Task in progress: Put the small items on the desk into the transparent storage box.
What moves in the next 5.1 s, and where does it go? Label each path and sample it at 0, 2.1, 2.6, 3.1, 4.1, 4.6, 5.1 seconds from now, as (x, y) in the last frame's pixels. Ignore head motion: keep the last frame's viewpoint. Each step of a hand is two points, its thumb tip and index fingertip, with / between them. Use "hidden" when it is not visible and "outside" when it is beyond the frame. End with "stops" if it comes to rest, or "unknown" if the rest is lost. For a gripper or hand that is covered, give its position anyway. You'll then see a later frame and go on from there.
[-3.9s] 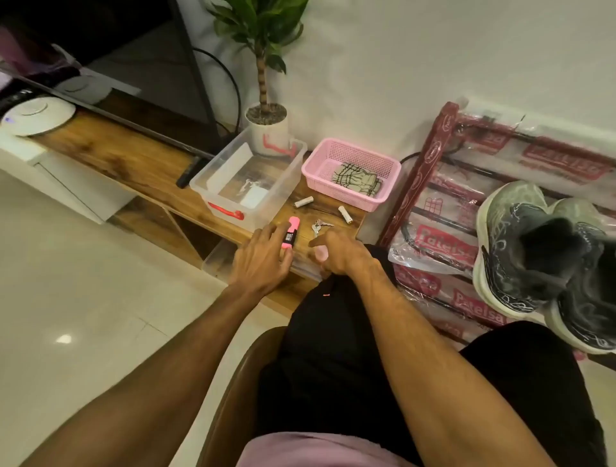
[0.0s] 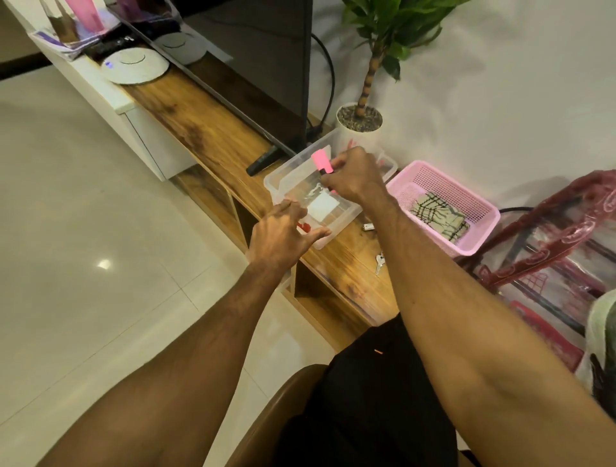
pink highlighter: (324, 164) (296, 206) stops
bunch of silver keys: (380, 262) hidden (386, 260) (386, 270) (340, 177) (325, 207) (328, 211)

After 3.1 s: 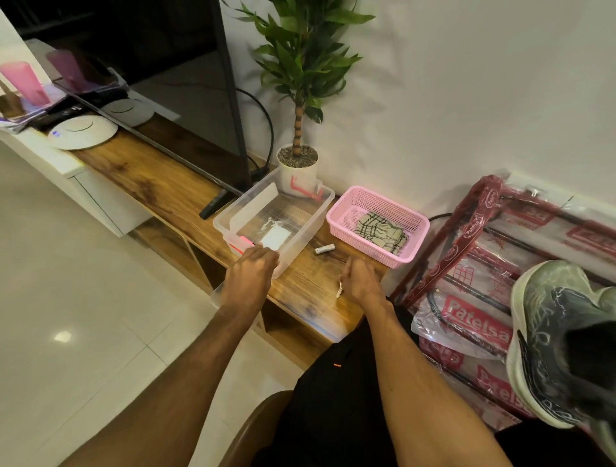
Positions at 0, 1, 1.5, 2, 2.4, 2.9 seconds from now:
bunch of silver keys: (340, 288) (278, 209) (273, 237) (276, 242) stops
right hand: (347, 277)/(344, 275) (279, 204)/(282, 199) (269, 229)/(269, 228) (274, 220)/(273, 223) (338, 222)/(334, 221) (368, 267)/(368, 262)

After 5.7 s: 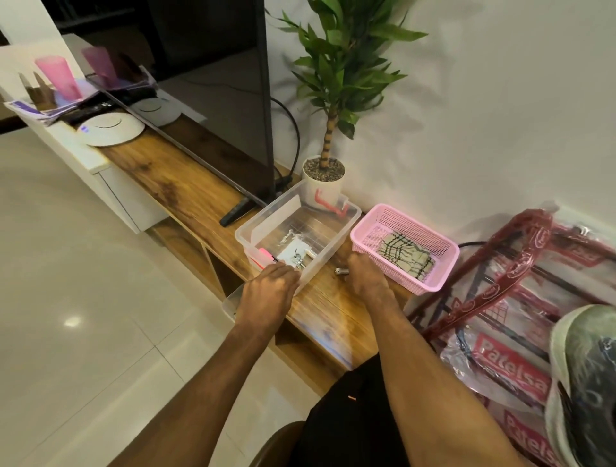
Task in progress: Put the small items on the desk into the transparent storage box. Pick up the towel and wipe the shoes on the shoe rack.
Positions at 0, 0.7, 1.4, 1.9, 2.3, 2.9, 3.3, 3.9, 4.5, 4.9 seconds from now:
white battery: (343, 272) (340, 208) (327, 229) (319, 242) stops
checked towel: (405, 255) (405, 255) (405, 255) (405, 255) (405, 255) (405, 255) (405, 255) (400, 250) (395, 247) (414, 237)
left hand: (297, 289)/(296, 279) (299, 293)/(297, 279) (302, 290)/(298, 275) (298, 294)/(299, 275) (296, 305)/(298, 278) (343, 296)/(350, 268) (384, 304)/(385, 290) (392, 288)/(402, 255) stops
right hand: (351, 272)/(350, 266) (340, 218)/(342, 211) unknown

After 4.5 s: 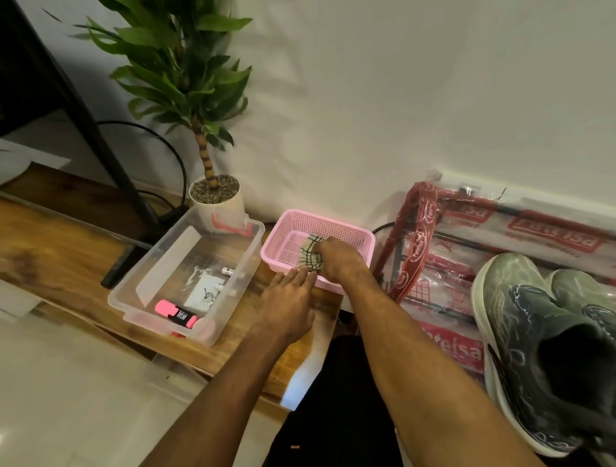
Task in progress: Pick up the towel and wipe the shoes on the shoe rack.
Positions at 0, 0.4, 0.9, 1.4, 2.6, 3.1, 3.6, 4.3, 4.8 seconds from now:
checked towel: (312, 252) (324, 238) (328, 240) (589, 226) outside outside outside outside outside
grey sneaker: (534, 351) (534, 351) (534, 351) (534, 351) (530, 361) (486, 347) (489, 341) stops
grey sneaker: (589, 313) (589, 313) (589, 313) (589, 313) (589, 313) (589, 313) (598, 371) (563, 360) (550, 350)
left hand: (315, 300)/(317, 262) (315, 302)/(317, 262) (295, 287)/(306, 249) (494, 267)/(509, 228) (521, 320)/(555, 293) (485, 304)/(504, 279) outside outside outside
right hand: (318, 267)/(315, 250) (322, 245)/(324, 232) (335, 237)/(332, 233) (602, 216)/(581, 210) outside outside outside outside outside

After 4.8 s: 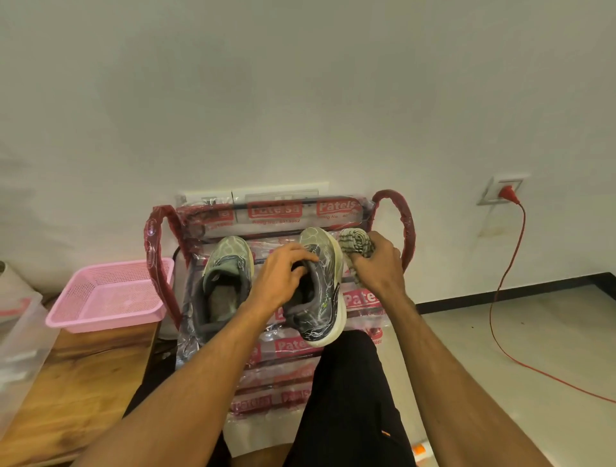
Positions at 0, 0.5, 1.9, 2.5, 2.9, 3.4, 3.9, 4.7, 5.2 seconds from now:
checked towel: (354, 245) (315, 257) (315, 260) (311, 263) (313, 273) (314, 259) (307, 265) (313, 271) (313, 268)
grey sneaker: (318, 287) (312, 291) (291, 284) stops
left hand: (306, 270)/(318, 258) (293, 271)/(297, 248) (316, 314)/(303, 278) (307, 316)/(298, 285) (307, 315)/(302, 287) (308, 314)/(301, 285) (310, 316)/(305, 290) (310, 333)/(307, 311) (302, 314)/(300, 293)
right hand: (352, 251)/(354, 237) (327, 270)/(311, 248) (322, 276)/(298, 255) (319, 286)/(301, 265) (318, 301)/(305, 276) (320, 281)/(304, 258) (316, 278)/(292, 261) (324, 295)/(304, 275) (327, 304)/(308, 277)

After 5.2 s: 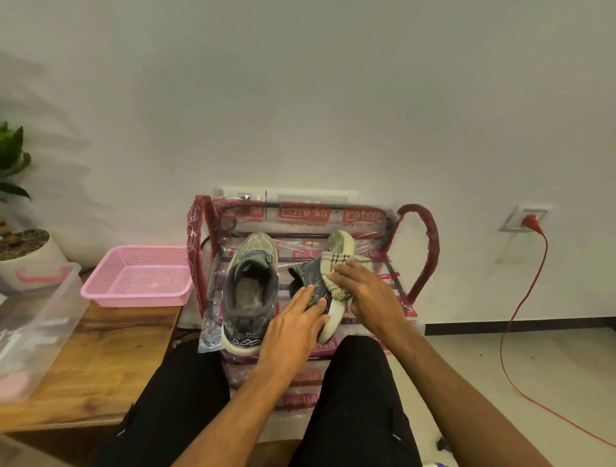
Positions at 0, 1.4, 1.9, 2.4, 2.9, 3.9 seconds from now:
checked towel: (338, 271) (352, 257) (347, 270) (362, 264) (353, 259) (339, 268)
grey sneaker: (319, 285) (323, 281) (326, 284) (333, 279) (325, 279) (320, 284)
left hand: (326, 312)/(325, 293) (347, 322)/(340, 285) (349, 330)/(344, 297) (350, 335)/(347, 305) (340, 331)/(334, 302) (341, 322)/(335, 292)
right hand: (348, 307)/(333, 279) (340, 276)/(328, 260) (355, 293)/(338, 272) (366, 287)/(349, 261) (351, 277)/(336, 254) (337, 286)/(322, 269)

